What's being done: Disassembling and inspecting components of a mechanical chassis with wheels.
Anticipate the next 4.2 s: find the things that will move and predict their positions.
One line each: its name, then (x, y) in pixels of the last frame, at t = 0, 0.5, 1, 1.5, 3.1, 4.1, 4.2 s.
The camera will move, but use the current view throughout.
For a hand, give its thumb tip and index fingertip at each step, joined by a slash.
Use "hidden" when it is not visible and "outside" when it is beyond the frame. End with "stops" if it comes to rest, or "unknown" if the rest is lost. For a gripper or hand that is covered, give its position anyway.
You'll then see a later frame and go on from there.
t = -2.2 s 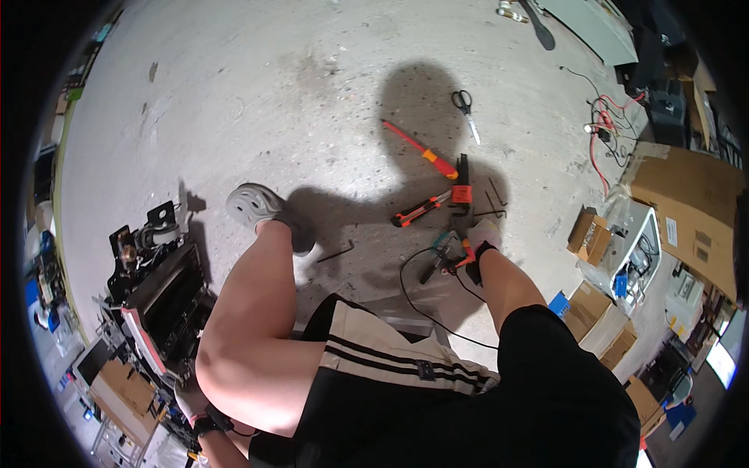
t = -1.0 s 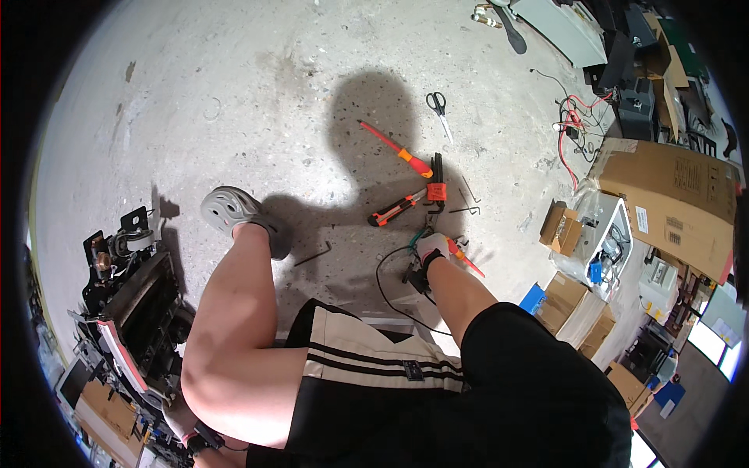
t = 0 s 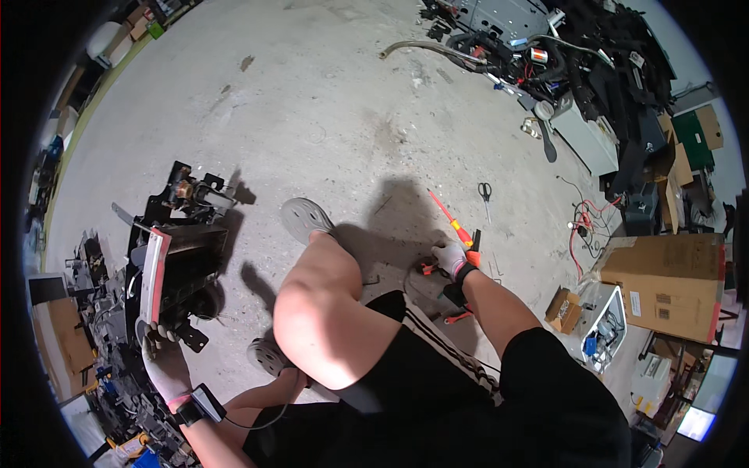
small hex key: (438, 238) (378, 208) (373, 202) (221, 183) (162, 223) stops
left hand: (144, 341)/(147, 326) (140, 355)/(141, 335) (133, 336)/(136, 320) (155, 318)/(161, 306) (200, 324)/(208, 318) (200, 319)/(209, 316) (199, 317)/(208, 315)
right hand: (427, 250)/(428, 246) (382, 215)/(390, 206) (379, 211)/(382, 210) (222, 184)/(221, 180) (162, 225)/(166, 215) (166, 220)/(163, 222) (165, 221)/(163, 223)

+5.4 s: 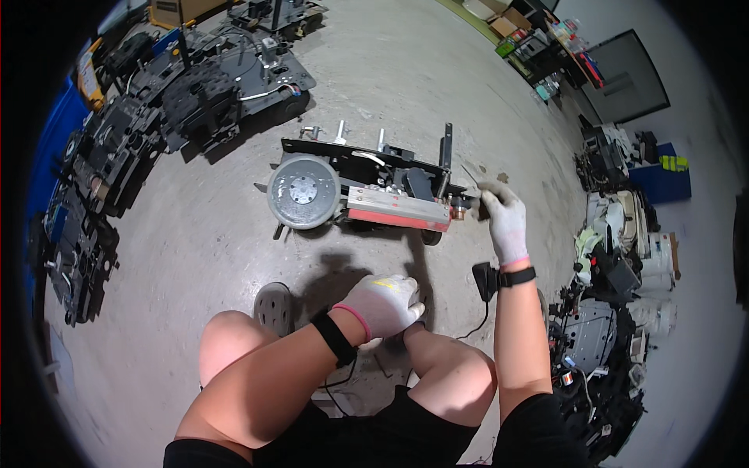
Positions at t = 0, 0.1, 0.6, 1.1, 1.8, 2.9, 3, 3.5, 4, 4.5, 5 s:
small hex key: (470, 177) (466, 174) (454, 200) (452, 202) (444, 202) (365, 184) (368, 181) (373, 180) (367, 186) (368, 182) (366, 176)
left hand: (420, 306)/(404, 302) (414, 307)/(402, 303) (422, 307)/(406, 300) (420, 306)/(402, 298) (418, 304)/(400, 297) (410, 299)/(397, 290) (408, 295)/(394, 286) (396, 294)/(386, 285) (400, 295)/(383, 287) (401, 295)/(382, 291) (403, 295)/(390, 288)
right hand: (485, 194)/(480, 184) (485, 176)/(476, 167) (456, 205)/(460, 208) (451, 207)/(458, 209) (452, 213)/(453, 209) (376, 179)/(375, 177) (379, 175)/(378, 174) (392, 165)/(385, 160) (378, 171)/(371, 180) (375, 166)/(386, 174) (377, 172)/(372, 177)

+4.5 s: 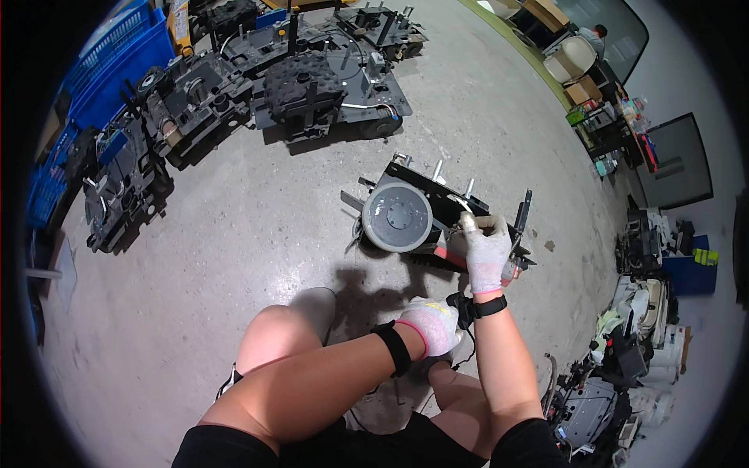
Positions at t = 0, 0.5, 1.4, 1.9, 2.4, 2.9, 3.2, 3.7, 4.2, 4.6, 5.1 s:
right hand: (468, 214)/(474, 223) (469, 220)/(463, 223) (469, 222)/(464, 225) (460, 224)/(463, 221) (479, 222)/(467, 221) (459, 231)/(460, 223) (455, 231)/(458, 234) (473, 226)/(470, 218) (466, 216)/(453, 220) (462, 234)/(455, 230) (472, 216)/(467, 226)

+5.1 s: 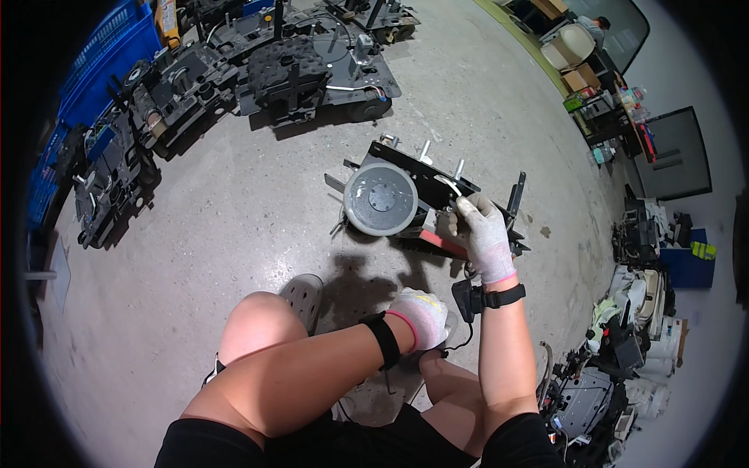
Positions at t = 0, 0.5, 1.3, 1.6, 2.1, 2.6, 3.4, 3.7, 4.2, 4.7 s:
small hex key: (451, 207) (442, 213) (459, 209) (448, 207) (439, 203) (398, 184) hidden hidden hidden (471, 294)
left hand: (446, 331)/(431, 318) (446, 331)/(430, 319) (448, 331)/(432, 319) (447, 330)/(430, 318) (417, 221)/(419, 219) (390, 205)/(391, 199) (366, 189)/(368, 185) (365, 182)/(365, 183) (396, 198)/(400, 200) (424, 188)/(427, 191)
right hand: (463, 198)/(458, 209) (451, 215)/(447, 214) (463, 202)/(468, 218) (461, 208)/(461, 200) (444, 199)/(431, 202) (415, 190)/(410, 191) (401, 182)/(391, 181) (440, 184)/(427, 184) (480, 294)/(469, 293) (473, 298)/(465, 297)

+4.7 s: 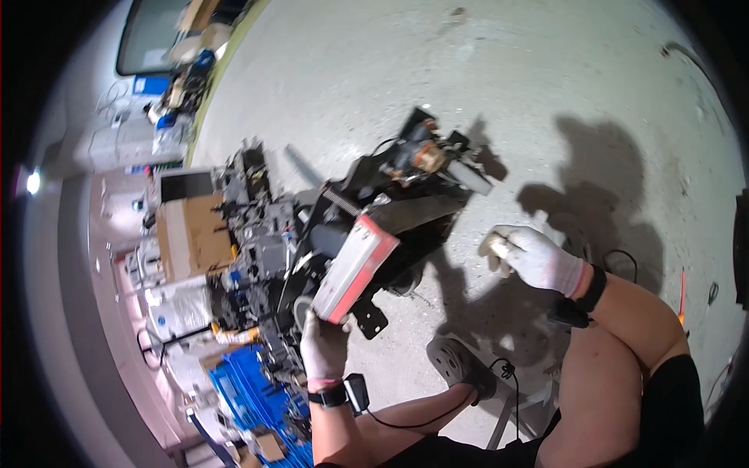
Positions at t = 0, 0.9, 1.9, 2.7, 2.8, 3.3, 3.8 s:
black wheeled metal chassis: (374, 228) (374, 228) (390, 236) (409, 260) (410, 263) (442, 282) (441, 282)
metal plate with red rubber strip: (353, 269) (353, 269) hidden (396, 331) (393, 336) (444, 364) (439, 363)
left hand: (308, 311)/(318, 295) (364, 323)/(388, 318) (371, 290)/(372, 270) (388, 303)/(397, 284) (389, 300)/(399, 282) (426, 309)/(442, 291) (423, 315)/(439, 295)
right hand: (491, 244)/(483, 257) (426, 328)/(456, 311) (356, 327)/(332, 299) (402, 334)/(376, 302) (400, 340)/(375, 304) (454, 363)/(438, 330) (443, 359)/(426, 319)

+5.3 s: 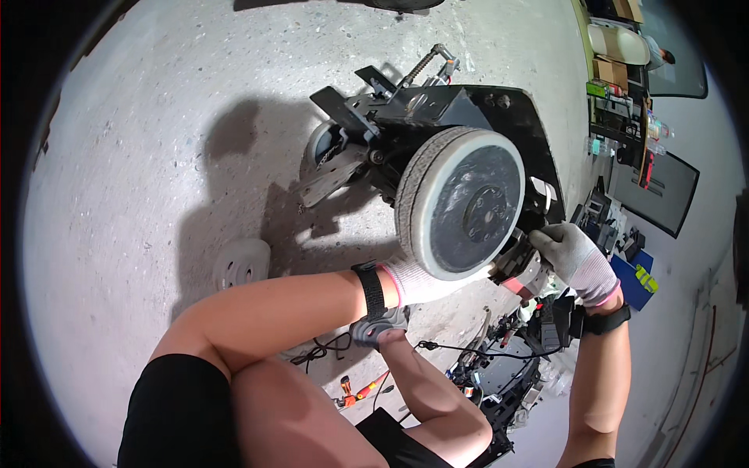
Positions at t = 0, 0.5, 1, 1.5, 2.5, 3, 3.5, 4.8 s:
black wheeled metal chassis: (439, 170) (442, 168) (458, 182) stops
metal plate with red rubber strip: (529, 278) (529, 278) (559, 293) (559, 300) (551, 357) (551, 357) (551, 357) (542, 283)
small hex key: (529, 238) (569, 237) (535, 386) hidden hidden hidden hidden hidden
left hand: (477, 268)/(490, 235) (466, 296)/(473, 267) (541, 336)/(565, 279) (459, 378)/(461, 361) (382, 319)/(375, 299) (378, 306)/(366, 295) (540, 348)/(536, 344) (559, 274)/(550, 263)
right hand: (533, 236)/(535, 251) (576, 237)/(573, 246) (538, 391)/(533, 392) (465, 431)/(460, 430) (328, 438)/(321, 437) (302, 457)/(293, 451) (403, 453)/(401, 446) (552, 290)/(543, 286)

